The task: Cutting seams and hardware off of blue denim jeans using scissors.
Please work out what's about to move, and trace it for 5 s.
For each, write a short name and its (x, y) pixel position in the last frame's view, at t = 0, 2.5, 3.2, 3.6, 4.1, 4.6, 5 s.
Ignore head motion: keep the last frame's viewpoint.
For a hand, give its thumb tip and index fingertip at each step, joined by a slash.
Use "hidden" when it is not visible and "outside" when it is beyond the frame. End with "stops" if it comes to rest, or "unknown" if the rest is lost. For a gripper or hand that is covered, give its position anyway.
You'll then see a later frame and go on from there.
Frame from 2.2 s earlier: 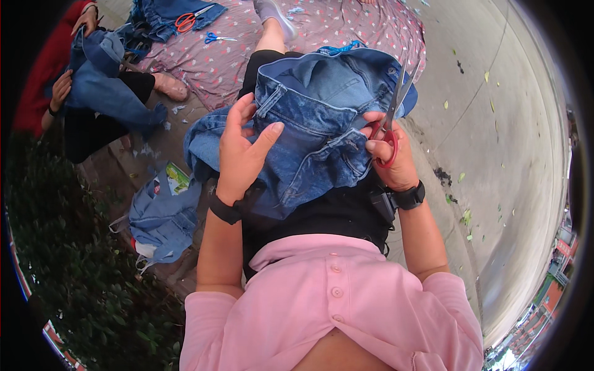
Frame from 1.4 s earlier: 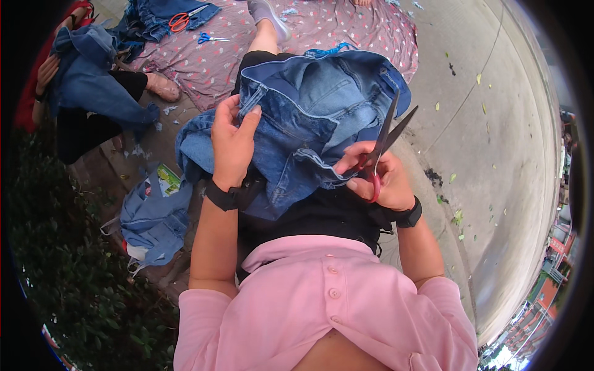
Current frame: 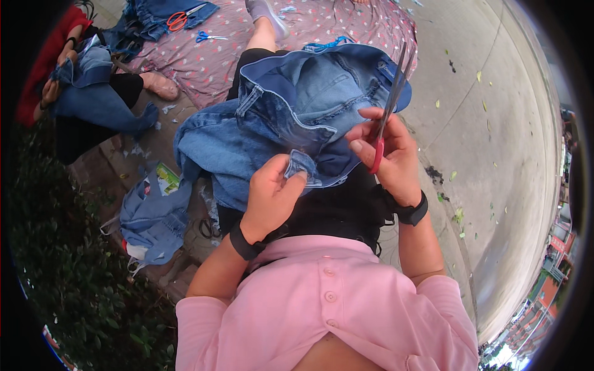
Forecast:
blue denim jeans: (288, 125) (272, 128) (271, 128) (272, 119) (286, 118) stops
red-handled scissors: (384, 125) (356, 97) (356, 96) (355, 88) (354, 97) (358, 103) (374, 137)
left hand: (304, 173)/(305, 170) (308, 157)/(312, 156) (307, 159)/(312, 157) (297, 159)/(303, 153) (295, 163)/(301, 160) (303, 143)/(310, 141) (306, 152)/(307, 126)
right hand: (353, 148)/(358, 114) (337, 117)/(338, 96) (338, 117)/(338, 99) (333, 114)/(332, 94) (335, 117)/(333, 96) (336, 122)/(337, 100) (350, 160)/(354, 132)

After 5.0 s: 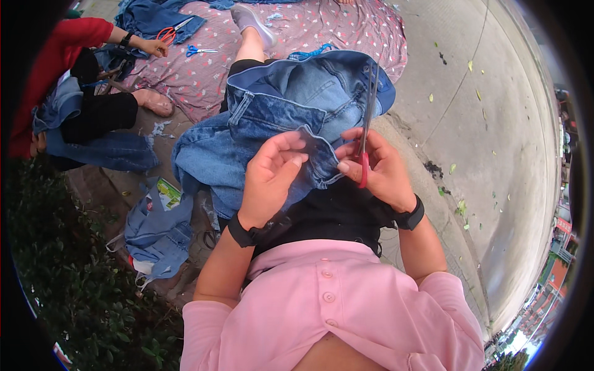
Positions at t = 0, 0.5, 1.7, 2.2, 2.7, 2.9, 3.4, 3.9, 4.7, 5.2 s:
blue denim jeans: (278, 125) (279, 123) (282, 122) (281, 116) (269, 128) (263, 133) (261, 129) (268, 126) (283, 125) (279, 136)
red-handled scissors: (366, 139) (350, 112) (321, 91) (336, 96) (341, 92) (340, 90) (338, 86) (344, 94) (331, 99) (335, 95)
left hand: (299, 160)/(298, 134) (286, 156)/(284, 134) (304, 163)/(300, 143) (304, 140)/(302, 129) (303, 150)/(302, 141) (304, 154)/(302, 145) (306, 144)/(302, 136) (310, 128)/(305, 125) (291, 136)/(291, 130) (264, 174)/(262, 167)
right hand: (343, 165)/(345, 136) (340, 131)/(341, 106) (321, 109)/(316, 88) (328, 121)/(321, 101) (332, 115)/(328, 99) (332, 119)/(329, 98) (331, 116)/(328, 96) (337, 125)/(331, 106) (321, 120)/(319, 100) (325, 119)/(322, 98)

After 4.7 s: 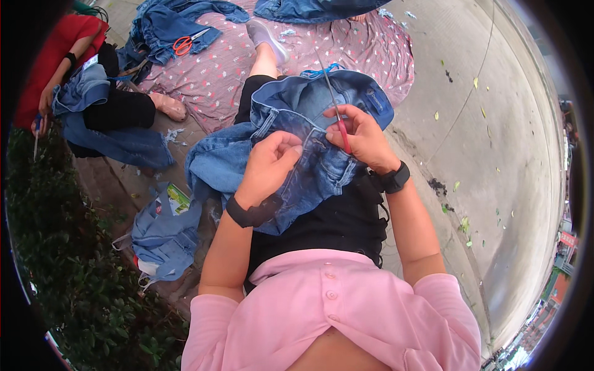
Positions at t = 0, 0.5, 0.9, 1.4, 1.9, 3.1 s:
blue denim jeans: (292, 139) (289, 150) (289, 148) (290, 149) (291, 150) (283, 150)
red-handled scissors: (338, 116) (342, 113) (342, 113) (345, 112) (349, 114) (357, 111)
left hand: (300, 150)/(300, 145) (273, 184)/(272, 178) (283, 183)/(280, 175) (279, 180)/(276, 173) (266, 150)/(255, 136) (277, 162)/(271, 157)
right hand: (328, 136)/(327, 117) (332, 135)/(329, 115) (333, 135)/(329, 116) (333, 135)/(329, 115) (336, 136)/(334, 116) (342, 130)/(344, 112)

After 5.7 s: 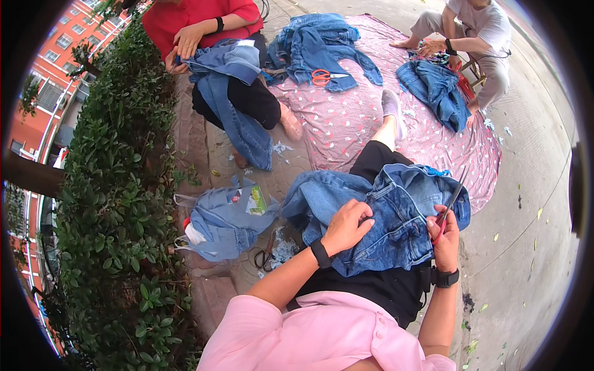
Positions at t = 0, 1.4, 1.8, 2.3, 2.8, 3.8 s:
red-handled scissors: (446, 211) (444, 217) (439, 221) (421, 232) (406, 237) (411, 236)
left hand: (371, 222)/(368, 215) (371, 223)/(368, 216) (376, 228)/(372, 220) (393, 236)/(389, 229) (385, 236)/(382, 225) (372, 224)/(380, 217)
right hand: (429, 221)/(435, 208) (428, 227)/(434, 214) (423, 232)/(429, 217) (400, 248)/(410, 226) (387, 252)/(395, 228) (394, 244)/(403, 226)

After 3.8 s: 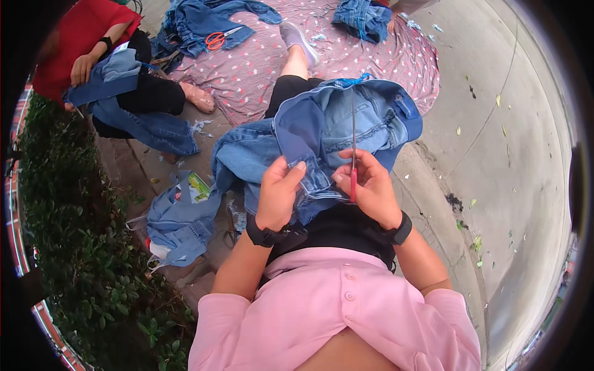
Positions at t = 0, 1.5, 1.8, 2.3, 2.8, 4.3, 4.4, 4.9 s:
red-handled scissors: (354, 162) (323, 181) (327, 189) (330, 189) (364, 180) (421, 149) (424, 148) (443, 146)
left hand: (304, 166)/(310, 154) (292, 148)/(286, 137) (296, 128)/(292, 117) (312, 121)/(313, 114) (306, 122)/(305, 114) (283, 158)/(275, 143) (291, 174)/(278, 155) (305, 213)/(309, 179)
right hand: (337, 178)/(340, 155) (343, 186)/(333, 165) (346, 192)/(334, 173) (345, 193)/(337, 175) (375, 190)/(370, 169) (405, 157)/(409, 145) (408, 152)/(413, 141) (420, 150)/(436, 133)

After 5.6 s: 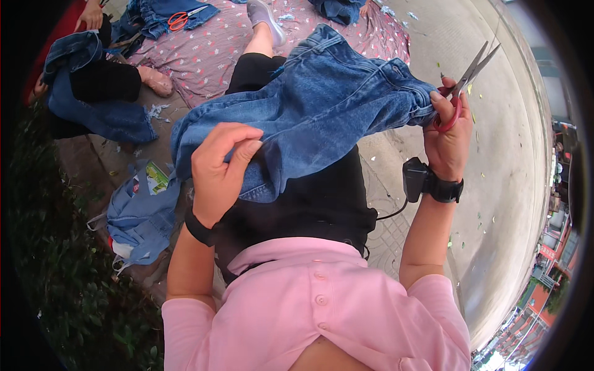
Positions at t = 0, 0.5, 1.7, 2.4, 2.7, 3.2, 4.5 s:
blue denim jeans: (302, 111) (292, 123) (290, 118) (274, 122) (274, 121) (277, 122) (271, 123)
red-handled scissors: (459, 88) (396, 125) (369, 67) (363, 87) (365, 89) (367, 88) (331, 74)
left hand: (259, 146)/(257, 134) (279, 190)/(278, 176) (277, 186)/(275, 175) (276, 187)/(257, 150) (284, 156)/(269, 131) (269, 163)/(264, 143) (280, 175)/(270, 154)
right hand: (429, 97)/(435, 80) (385, 129)/(389, 117) (359, 76)/(373, 66) (353, 93)/(362, 85) (356, 96)/(365, 89) (358, 95)/(371, 88) (325, 89)/(332, 68)

